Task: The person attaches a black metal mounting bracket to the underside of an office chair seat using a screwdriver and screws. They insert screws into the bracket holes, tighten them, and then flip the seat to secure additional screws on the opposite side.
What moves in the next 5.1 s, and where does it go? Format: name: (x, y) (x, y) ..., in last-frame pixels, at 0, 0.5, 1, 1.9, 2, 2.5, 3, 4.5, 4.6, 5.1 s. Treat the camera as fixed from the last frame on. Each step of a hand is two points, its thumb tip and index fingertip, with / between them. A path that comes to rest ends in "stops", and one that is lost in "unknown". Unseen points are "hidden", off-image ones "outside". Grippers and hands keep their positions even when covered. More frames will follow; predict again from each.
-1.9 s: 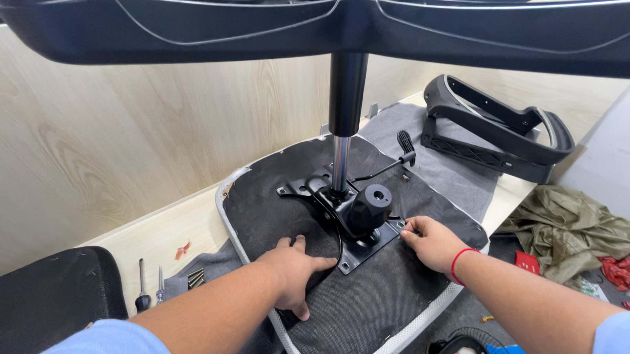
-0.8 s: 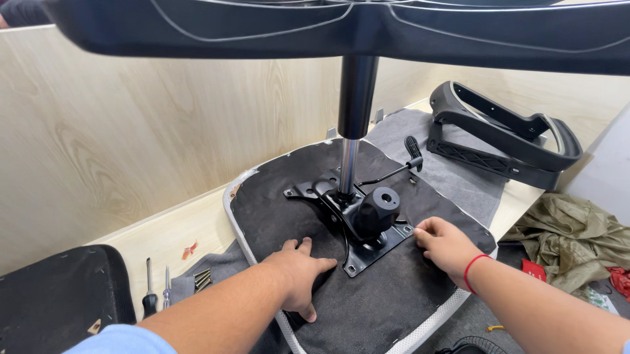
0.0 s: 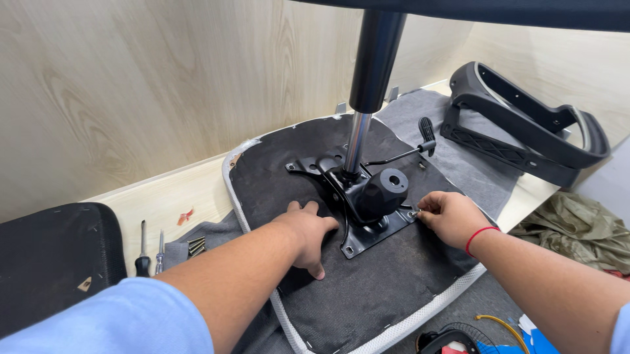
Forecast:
short metal screw: hidden hidden hidden hidden hidden hidden hidden (255, 248) (269, 231) (322, 237)
left hand: (318, 281)/(337, 227) (318, 283)/(338, 228) (319, 282)/(339, 227) (318, 282)/(339, 224) (318, 282)/(339, 225) (317, 281)/(328, 230) (207, 252)/(209, 245) (248, 251)/(260, 246) (264, 233)/(275, 228) (323, 220)/(325, 236)
right hand: (421, 216)/(420, 209) (420, 217)/(410, 209) (416, 214)/(413, 211) (419, 216)/(409, 209) (415, 218)/(409, 212) (405, 212)/(419, 214) (407, 208)/(409, 206) (433, 217)/(418, 202) (432, 216)/(419, 205) (407, 214)/(413, 214)

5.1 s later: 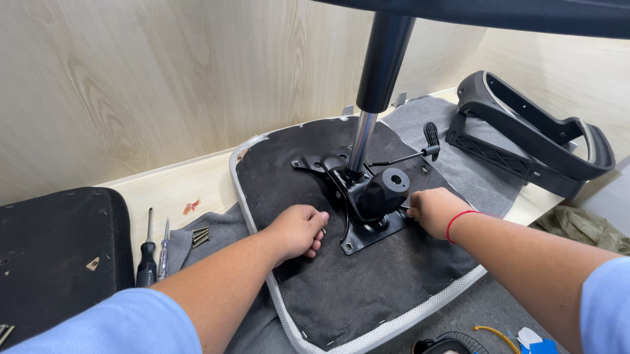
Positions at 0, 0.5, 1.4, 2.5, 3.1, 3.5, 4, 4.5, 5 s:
short metal screw: (324, 230) (321, 231) hidden hidden hidden hidden hidden hidden (344, 226)
left hand: (326, 214)/(327, 230) (323, 234)/(328, 232) (332, 228)/(330, 234) (344, 231)/(343, 233) (348, 227)/(343, 235) (348, 226)/(343, 235) (351, 219)/(344, 231) (349, 218)/(343, 230) (342, 230)/(344, 225)
right hand: (407, 212)/(413, 212) (417, 213)/(410, 210) (402, 213)/(417, 212) (411, 217)/(401, 207) (405, 216)/(416, 218) (405, 216)/(414, 215) (414, 219)/(406, 212) (411, 217)/(415, 213) (414, 223)/(412, 208)

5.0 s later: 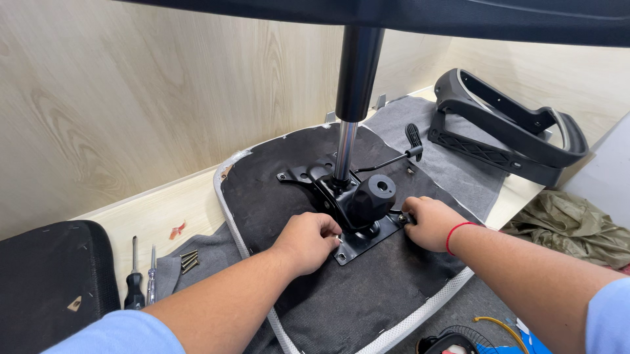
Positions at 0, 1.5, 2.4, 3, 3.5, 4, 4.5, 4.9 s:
left hand: (336, 242)/(338, 236) (331, 242)/(328, 237) (341, 236)/(327, 240) (336, 231)/(325, 234) (323, 242)/(330, 243) (328, 238)/(327, 240) (333, 238)/(328, 242) (338, 232)/(336, 234)
right hand: (408, 227)/(405, 212) (407, 223)/(400, 214) (408, 222)/(400, 213) (408, 219)/(399, 208) (399, 211)/(408, 216) (411, 220)/(401, 211) (400, 214)/(410, 218) (390, 234)/(401, 222)

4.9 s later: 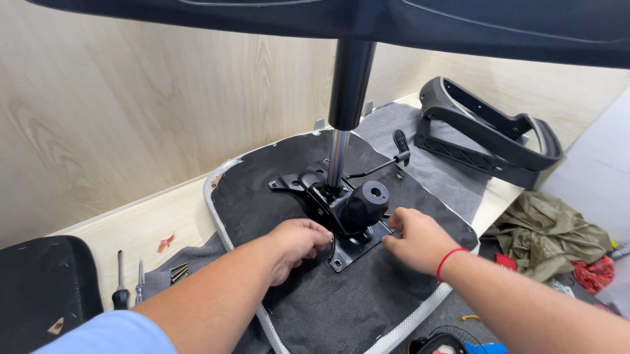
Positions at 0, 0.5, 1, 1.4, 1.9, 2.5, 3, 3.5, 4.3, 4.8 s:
short metal screw: (331, 237) (347, 241) (345, 258) (340, 262) (334, 267) (337, 263) (336, 262) (338, 263) stops
left hand: (333, 237)/(330, 239) (343, 241)/(351, 241) (320, 272)/(331, 255) (316, 292)/(332, 259) unknown
right hand: (384, 237)/(393, 225) (345, 247)/(350, 247) (349, 259)/(345, 260) (346, 264)/(345, 265) (336, 270)/(350, 268) (341, 266)/(347, 266) (346, 266)/(339, 266) (346, 266)/(343, 263) (353, 265)/(352, 263) (345, 271)/(341, 270)

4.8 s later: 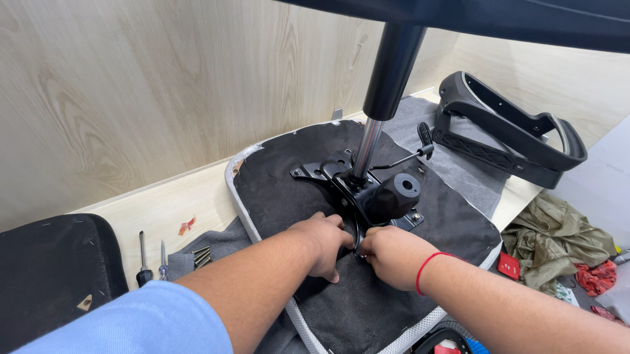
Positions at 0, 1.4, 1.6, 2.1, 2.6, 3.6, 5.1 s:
left hand: (335, 283)/(353, 246) (338, 281)/(356, 246) (340, 282)/(356, 246) (341, 282)/(358, 245) (341, 279)/(357, 245) (339, 280)/(356, 244) (159, 274)/(166, 268)
right hand: (367, 259)/(362, 258) (428, 214)/(418, 213) (417, 217)/(424, 219) (425, 219)/(426, 219) (414, 218)/(420, 215) (433, 228)/(426, 218) (426, 278)/(420, 255)

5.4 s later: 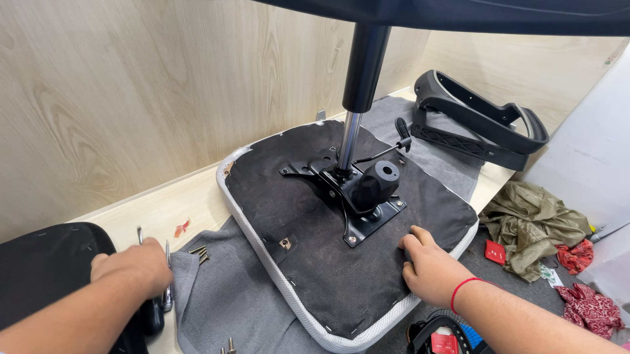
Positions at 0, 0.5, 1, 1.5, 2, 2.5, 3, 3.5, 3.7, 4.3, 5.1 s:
black-handled screwdriver: (148, 290) (277, 214) (379, 198) (370, 204) (369, 207) (359, 209) (359, 208) (361, 204) (356, 202) stops
left hand: (155, 272)/(149, 261) (276, 195)/(271, 209) (353, 201)/(358, 216) (323, 267)/(345, 228) (322, 274)/(336, 228) (328, 279)/(340, 230) (329, 278)/(340, 229) (322, 271)/(336, 232) (324, 275)/(342, 234) (324, 270)/(346, 236) (325, 270)/(346, 236)
right hand: (410, 266)/(402, 247) (376, 261)/(372, 226) (385, 195)/(395, 171) (374, 194)/(385, 164) (371, 196)/(386, 172) (357, 211)/(365, 169) (362, 201)/(363, 174) (363, 182)/(368, 171) (363, 178)/(362, 170) (355, 182)/(347, 169) (360, 181)/(355, 168)

